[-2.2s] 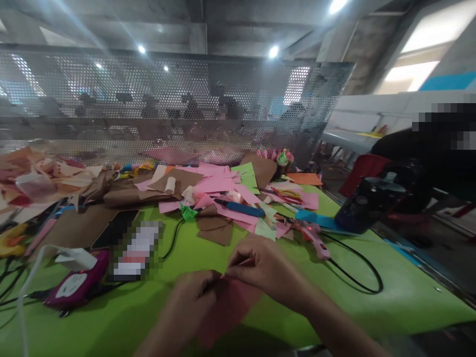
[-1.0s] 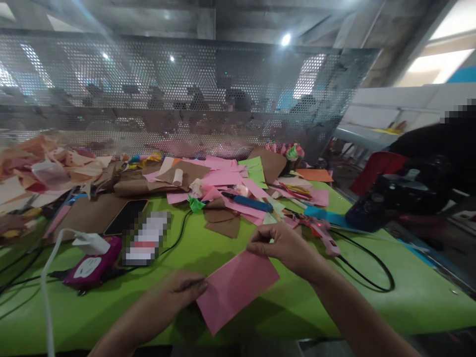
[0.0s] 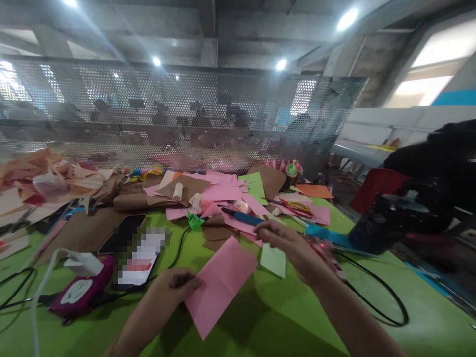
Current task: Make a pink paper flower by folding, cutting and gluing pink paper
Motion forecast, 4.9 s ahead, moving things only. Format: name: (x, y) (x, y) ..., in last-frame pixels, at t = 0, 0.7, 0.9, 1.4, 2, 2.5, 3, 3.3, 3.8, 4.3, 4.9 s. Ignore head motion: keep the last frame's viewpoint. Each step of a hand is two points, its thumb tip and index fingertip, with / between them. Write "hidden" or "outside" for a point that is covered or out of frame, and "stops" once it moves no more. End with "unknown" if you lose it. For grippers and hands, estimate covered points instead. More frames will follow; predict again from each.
pink square paper sheet: (220, 284) (243, 239) (243, 241) (228, 246) (232, 255) (225, 252) (222, 241) (223, 244) (221, 250) (216, 246) (223, 240)
left hand: (205, 277)/(200, 294) (218, 269)/(226, 227) (225, 256)/(233, 231) (212, 243)/(216, 246) (217, 247)/(214, 233) (213, 238)/(213, 238) (211, 236)/(212, 241) (207, 234)/(211, 239) (199, 230)/(210, 233) unknown
right hand: (257, 230)/(256, 235) (250, 215)/(252, 217) (254, 214)/(255, 222) (256, 214)/(245, 214) (242, 231)/(240, 229) (240, 231)/(236, 229) (233, 240)/(233, 235) (234, 240)/(232, 235) (234, 242)/(230, 232) (233, 244)/(224, 236) (243, 229)/(232, 224)

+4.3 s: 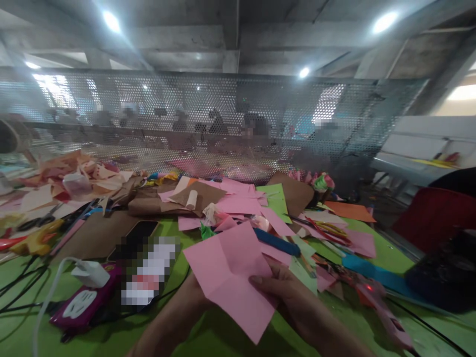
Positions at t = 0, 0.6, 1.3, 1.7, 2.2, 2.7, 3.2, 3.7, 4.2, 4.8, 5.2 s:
pink square paper sheet: (231, 276) (239, 268) (246, 284) (253, 288) (244, 290) (237, 304) (238, 345) (237, 346) (234, 312) stops
right hand: (253, 277)/(241, 263) (266, 260)/(252, 249) (253, 269)/(252, 254) (267, 264)/(252, 251) (260, 260)/(253, 243) (270, 266)/(277, 271) outside/(273, 327) outside (266, 314)/(265, 321) (268, 321)/(251, 306) (265, 317)/(250, 304)

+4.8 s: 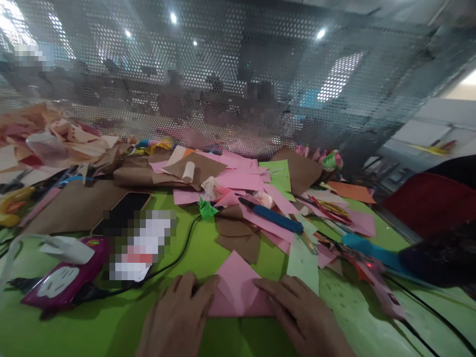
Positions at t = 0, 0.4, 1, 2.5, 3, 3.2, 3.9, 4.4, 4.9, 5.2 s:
pink square paper sheet: (238, 290) (238, 288) (232, 281) (233, 292) (247, 287) (272, 231) (276, 248) (271, 240) (274, 251) (277, 254)
left hand: (197, 297)/(217, 279) (205, 297)/(216, 279) outside/(247, 305) outside/(213, 313) (212, 288)/(207, 241) (227, 246)/(214, 217) (256, 244)/(249, 255) (248, 237)/(243, 248) (245, 241)/(251, 247) (248, 241)/(252, 249)
right hand: (272, 297)/(254, 282) (270, 294)/(253, 280) (270, 292)/(254, 276) (259, 303)/(260, 275) (265, 301)/(258, 272) (284, 256)/(275, 234) (289, 227)/(283, 229) (289, 229)/(285, 223) (272, 244)/(261, 243) (269, 243)/(259, 239)

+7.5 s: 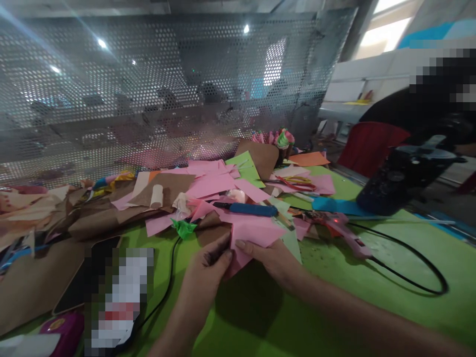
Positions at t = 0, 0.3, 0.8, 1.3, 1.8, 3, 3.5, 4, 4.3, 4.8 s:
pink square paper sheet: (251, 240) (251, 239) (239, 232) (252, 249) (253, 243) (248, 254) (253, 251) (244, 258) (241, 261) (245, 266)
left hand: (237, 250)/(235, 232) (236, 251)/(235, 232) (220, 243)/(219, 218) (228, 256)/(237, 226) (225, 244)/(225, 234) (230, 249)/(236, 252) (218, 245)/(224, 247) (233, 251)/(236, 250) (228, 250)/(232, 255) (229, 246)/(232, 254)

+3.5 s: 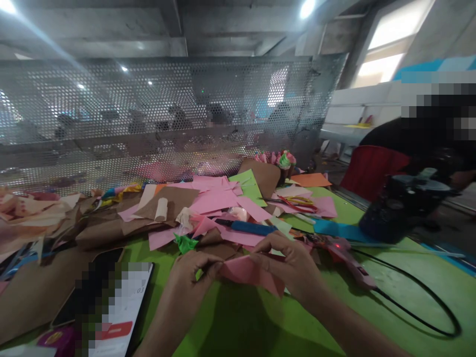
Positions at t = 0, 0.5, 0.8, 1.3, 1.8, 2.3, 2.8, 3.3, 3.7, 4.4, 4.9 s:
pink square paper sheet: (251, 273) (242, 279) (240, 282) (243, 288) (230, 266) (242, 283) (249, 291) (248, 291) (247, 297) (250, 287) (253, 290)
left hand: (217, 263)/(223, 266) (232, 271)/(235, 271) (227, 270)/(231, 275) (229, 266)/(231, 274) (219, 255)/(214, 259) (230, 263)/(223, 271) (235, 266)/(228, 278) (234, 267)/(232, 276) (235, 267)/(234, 275) (232, 264)/(236, 269) (235, 267)/(239, 270)
right hand: (251, 253)/(255, 259) (241, 265)/(247, 271) (241, 265)/(243, 264) (244, 259)/(243, 254) (251, 253)/(248, 231) (251, 260)/(249, 262) (248, 257)/(240, 262) (246, 262)/(238, 265) (245, 268)/(238, 269) (250, 261)/(237, 256) (249, 258)/(245, 266)

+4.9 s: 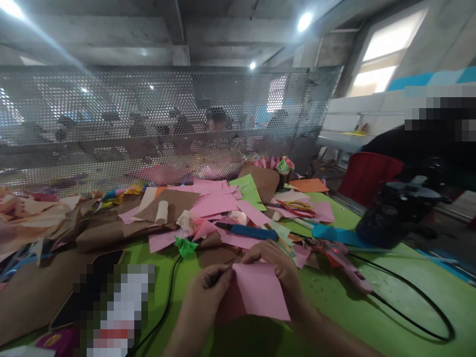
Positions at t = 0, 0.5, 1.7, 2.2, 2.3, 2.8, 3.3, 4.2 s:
pink square paper sheet: (253, 293) (240, 285) (242, 273) (242, 286) (244, 297) (224, 273) (231, 276) (227, 278)
left hand: (235, 270)/(239, 273) (228, 262)/(229, 260) (229, 274)/(235, 262) (233, 273)/(238, 268) (231, 269)/(234, 265) (212, 253)/(209, 252) (217, 255)/(214, 258) (213, 255)/(212, 259)
right hand: (249, 261)/(245, 268) (248, 264)/(229, 260) (242, 270)/(237, 269) (241, 269)/(236, 273) (242, 269)/(235, 271) (254, 258)/(249, 242) (256, 256)/(254, 251) (247, 259)/(252, 264)

